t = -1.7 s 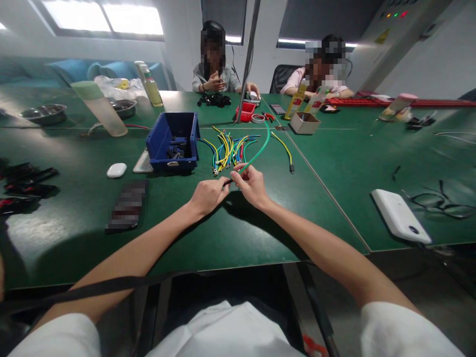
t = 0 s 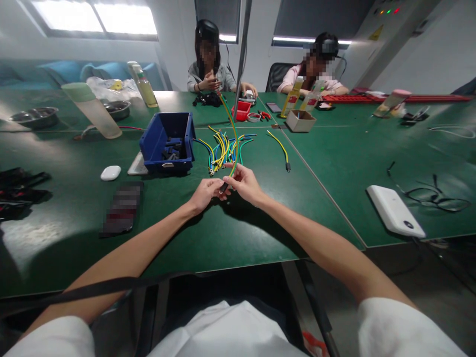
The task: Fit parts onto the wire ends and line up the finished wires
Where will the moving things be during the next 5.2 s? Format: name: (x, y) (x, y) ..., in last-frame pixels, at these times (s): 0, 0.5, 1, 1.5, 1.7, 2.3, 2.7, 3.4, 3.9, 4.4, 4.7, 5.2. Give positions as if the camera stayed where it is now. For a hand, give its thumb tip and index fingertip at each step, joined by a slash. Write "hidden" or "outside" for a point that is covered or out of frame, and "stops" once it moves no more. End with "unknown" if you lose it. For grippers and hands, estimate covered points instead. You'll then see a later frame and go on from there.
green-yellow wire with black end sleeve: (234, 132) (227, 131) (224, 132) (227, 131) (224, 132) (230, 127) (242, 140) (259, 139) (271, 139) (278, 140) (279, 140) (282, 142)
left hand: (227, 183)/(229, 190) (231, 186)/(232, 190) (230, 185)/(230, 190) (229, 185)/(230, 190) (228, 184)/(230, 190) (228, 183)/(230, 189) (229, 185)/(231, 192) (196, 164)/(195, 157) (188, 160)/(184, 161) stops
right hand: (223, 178)/(223, 166) (223, 177)/(225, 164) (224, 177)/(223, 165) (224, 177)/(227, 172) (225, 177)/(226, 171) (226, 177)/(227, 169) (237, 171)/(237, 161) (258, 159)/(259, 152) (268, 158)/(272, 150) (275, 158)/(279, 151) (276, 158)/(280, 155) (279, 160)/(282, 159)

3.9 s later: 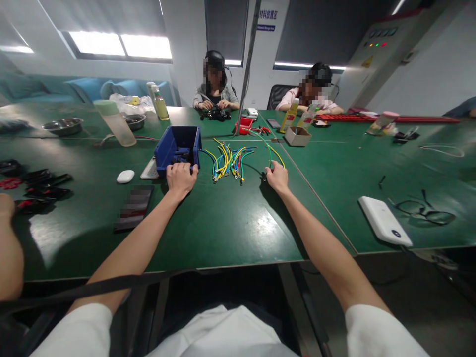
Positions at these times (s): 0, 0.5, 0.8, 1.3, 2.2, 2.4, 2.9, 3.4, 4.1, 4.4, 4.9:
green-yellow wire with black end sleeve: (269, 152) (276, 153) (277, 153) (279, 155) (286, 154) (286, 153) (282, 157) (281, 155) (276, 153) (279, 157) (279, 157)
left hand: (196, 167)/(192, 169) (196, 167)/(191, 172) (196, 168)/(192, 172) (196, 168)/(191, 171) (196, 167)/(190, 168) (196, 167)/(190, 169) (196, 167)/(191, 169) (195, 167)/(191, 167) (189, 166)/(192, 162) (190, 164)/(193, 159) (197, 168)/(200, 163)
right hand: (267, 169)/(271, 162) (273, 169)/(277, 163) (275, 169)/(278, 166) (277, 171)/(280, 170) (286, 170)/(287, 170) (288, 171)/(288, 171) (288, 173)/(288, 173) (286, 172)/(287, 171) (278, 164)/(279, 162) (263, 166)/(264, 166) (252, 168)/(256, 171)

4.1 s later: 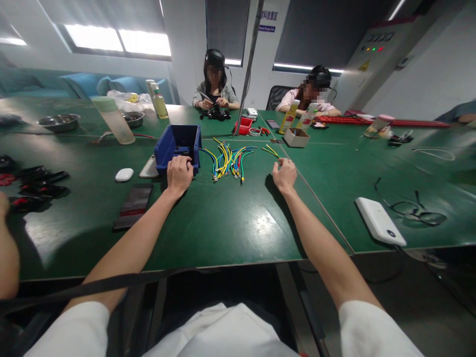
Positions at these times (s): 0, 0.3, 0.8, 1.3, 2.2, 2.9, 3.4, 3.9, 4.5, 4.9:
green-yellow wire with metal terminal: hidden hidden hidden (240, 159) (240, 161) (241, 159) (244, 158) (251, 151) stops
left hand: (190, 164)/(192, 161) (191, 162)/(193, 158) (198, 167)/(200, 162) (204, 171)/(208, 166) (210, 179)/(215, 176) (213, 182)/(216, 178) stops
right hand: (278, 164)/(279, 162) (263, 166)/(264, 166) (252, 167)/(256, 171) (239, 171)/(245, 175) (241, 177)/(244, 184) (242, 171)/(241, 174) (242, 167)/(242, 168) (241, 167)/(242, 166) (236, 169)/(240, 165) (235, 170)/(239, 167)

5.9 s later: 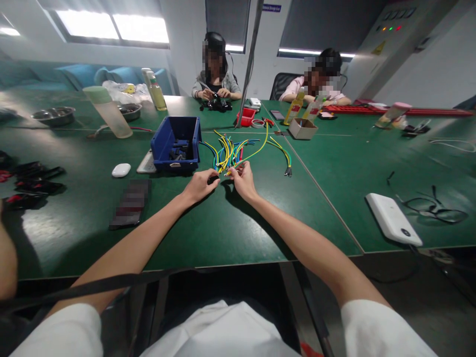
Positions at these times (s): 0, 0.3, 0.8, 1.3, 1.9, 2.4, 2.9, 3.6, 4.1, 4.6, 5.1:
right hand: (231, 169)/(236, 166) (231, 168)/(236, 167) (228, 169)/(234, 167) (226, 171)/(232, 168) (224, 173)/(230, 169) (224, 173)/(230, 169) (223, 174)/(228, 171) (222, 174)/(227, 171) (222, 175)/(226, 172) (221, 177)/(224, 177) (221, 176)/(225, 179)

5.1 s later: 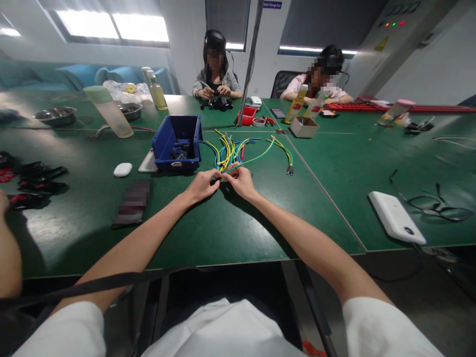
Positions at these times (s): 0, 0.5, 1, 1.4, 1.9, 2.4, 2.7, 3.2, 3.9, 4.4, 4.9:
green-yellow wire with metal terminal: (261, 156) (261, 166) (260, 168) (261, 168) (259, 165) stops
right hand: (223, 175)/(227, 177) (224, 173)/(229, 173) (223, 174)/(227, 175) (222, 176)/(225, 176) (227, 170)/(230, 171) stops

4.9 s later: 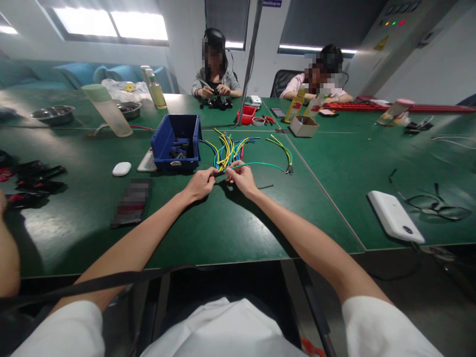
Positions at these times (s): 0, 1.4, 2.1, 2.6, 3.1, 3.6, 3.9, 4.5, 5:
green-yellow wire with metal terminal: (257, 163) (256, 162) (256, 154) (254, 151) (253, 148) (247, 147) (242, 148) (241, 148) (250, 146)
small black terminal sleeve: (219, 173) (220, 173) (222, 173) (222, 175) (223, 176) (226, 179) (226, 178) (228, 177) (235, 174)
left hand: (214, 178)/(221, 175) (215, 179)/(221, 176) (219, 178)/(223, 176) (221, 179)/(223, 176) (226, 181)/(224, 177) (227, 182)/(226, 181) (227, 181)/(227, 181) (227, 183)/(229, 179) (220, 178)/(223, 177)
right hand: (226, 169)/(230, 169) (225, 170)/(229, 169) (228, 166)/(230, 166) (224, 170)/(229, 167) (225, 170)/(230, 167) (227, 171)/(230, 160) (226, 170)/(231, 158) (230, 169)/(232, 160) (235, 166)/(235, 161)

